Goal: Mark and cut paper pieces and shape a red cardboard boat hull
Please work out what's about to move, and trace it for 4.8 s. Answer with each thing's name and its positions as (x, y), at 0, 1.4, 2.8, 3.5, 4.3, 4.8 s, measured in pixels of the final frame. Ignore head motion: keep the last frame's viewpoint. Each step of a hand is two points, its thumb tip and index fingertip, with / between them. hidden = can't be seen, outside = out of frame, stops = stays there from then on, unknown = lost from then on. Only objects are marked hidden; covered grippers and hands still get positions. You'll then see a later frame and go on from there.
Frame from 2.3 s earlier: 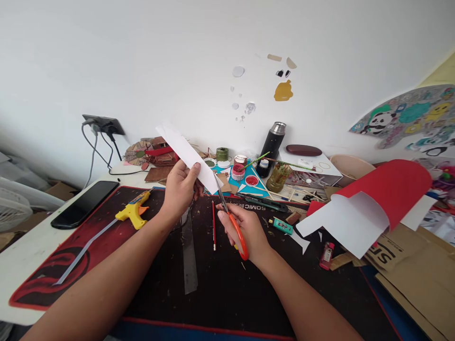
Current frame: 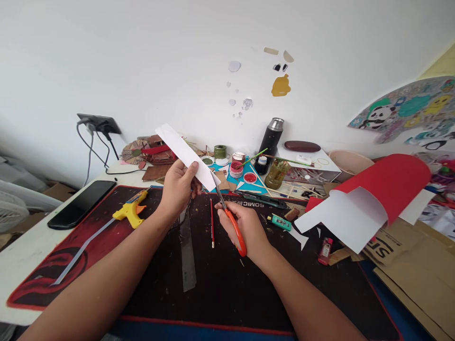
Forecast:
red and white corrugated cardboard strip: (187, 156) (188, 155) (197, 161) stops
scissors with orange and yellow handles: (227, 214) (223, 216) (231, 215) (232, 216) (233, 210) (238, 205)
left hand: (200, 161)/(197, 167) (203, 161)/(198, 166) (213, 168)/(207, 172) (212, 168)/(207, 172) (209, 165)/(205, 169) (208, 166)/(203, 169)
right hand: (217, 211)/(212, 207) (208, 214)/(207, 209) (217, 205)/(225, 223) (218, 205)/(226, 224) (221, 199)/(219, 212) (230, 192)/(221, 200)

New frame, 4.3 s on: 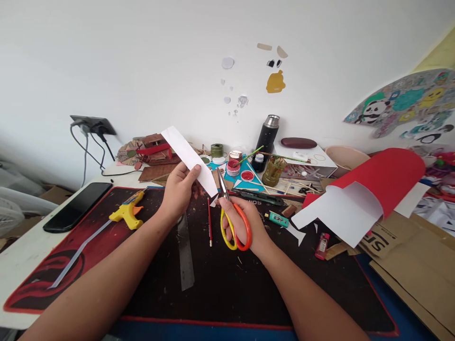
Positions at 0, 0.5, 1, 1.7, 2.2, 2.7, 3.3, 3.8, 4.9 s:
red and white corrugated cardboard strip: (191, 159) (190, 161) (213, 174) (186, 160) (177, 155) (189, 160) stops
scissors with orange and yellow handles: (230, 208) (234, 203) (235, 203) (222, 209) (213, 226) stops
left hand: (204, 164)/(200, 169) (203, 165)/(198, 168) (222, 182)/(219, 182) (187, 157)/(180, 165) (178, 152)/(174, 161) (189, 157)/(185, 167) (191, 157)/(184, 166) (190, 157)/(184, 167) (185, 156)/(181, 166)
right hand: (217, 198)/(216, 210) (226, 191)/(217, 199) (221, 199)/(226, 205) (220, 201)/(207, 204) (202, 218)/(200, 224) (197, 227)/(199, 228) stops

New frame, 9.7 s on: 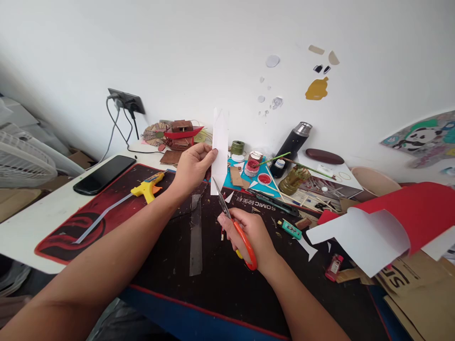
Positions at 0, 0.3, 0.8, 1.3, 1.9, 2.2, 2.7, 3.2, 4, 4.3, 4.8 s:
left hand: (218, 151)/(213, 158) (218, 151)/(212, 158) (222, 152)/(213, 158) (221, 152)/(213, 159) (221, 152)/(213, 159) (221, 153)/(213, 159) (221, 153)/(212, 159) (218, 151)/(211, 159) (222, 154)/(213, 161) (225, 156)/(216, 163) (226, 157)/(216, 164)
right hand: (216, 218)/(221, 228) (216, 217)/(221, 229) (218, 216)/(223, 230) (219, 215)/(228, 234) (219, 216)/(231, 235) (218, 217)/(230, 234) (215, 220)/(216, 225) (214, 221)/(214, 219) (219, 217)/(215, 220) (220, 215)/(217, 222) (217, 216)/(222, 229)

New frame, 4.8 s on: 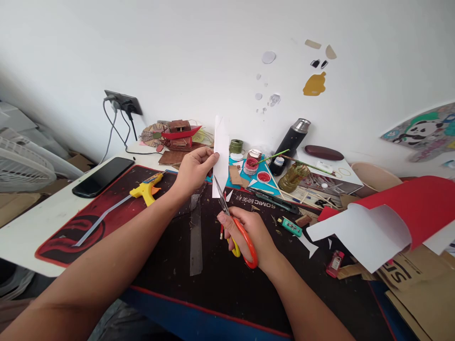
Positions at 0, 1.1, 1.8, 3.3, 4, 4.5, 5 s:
red and white corrugated cardboard strip: (222, 156) (222, 157) (223, 158) (232, 163) (237, 170) (220, 160) (231, 176)
scissors with orange and yellow handles: (231, 219) (231, 219) (231, 219) (251, 204) (251, 206) (256, 203) (249, 206)
left hand: (223, 156)/(214, 164) (223, 157)/(213, 165) (223, 157)/(213, 165) (239, 171)/(226, 173) (223, 168)/(239, 156) (227, 158)/(225, 156) (241, 177)/(237, 171)
right hand: (215, 216)/(222, 228) (216, 214)/(228, 232) (218, 213)/(230, 233) (239, 195)/(242, 209) (238, 198)/(244, 211) (250, 189)/(240, 200) (237, 195)/(239, 209)

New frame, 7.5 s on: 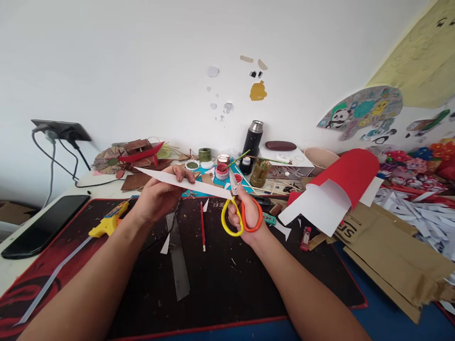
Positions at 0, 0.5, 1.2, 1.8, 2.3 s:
red and white corrugated cardboard strip: (186, 183) (194, 178) (166, 160) (157, 157) (178, 164)
scissors with orange and yellow handles: (238, 200) (235, 201) (218, 214) (209, 224) (213, 222)
left hand: (185, 188)/(180, 182) (205, 196)/(208, 175) (180, 165)/(179, 174) (164, 161)/(166, 165) (189, 170)/(187, 178)
right hand: (236, 180)/(232, 200) (227, 192)/(229, 202) (213, 200)/(202, 213) (204, 215)/(195, 224) (203, 215)/(201, 226)

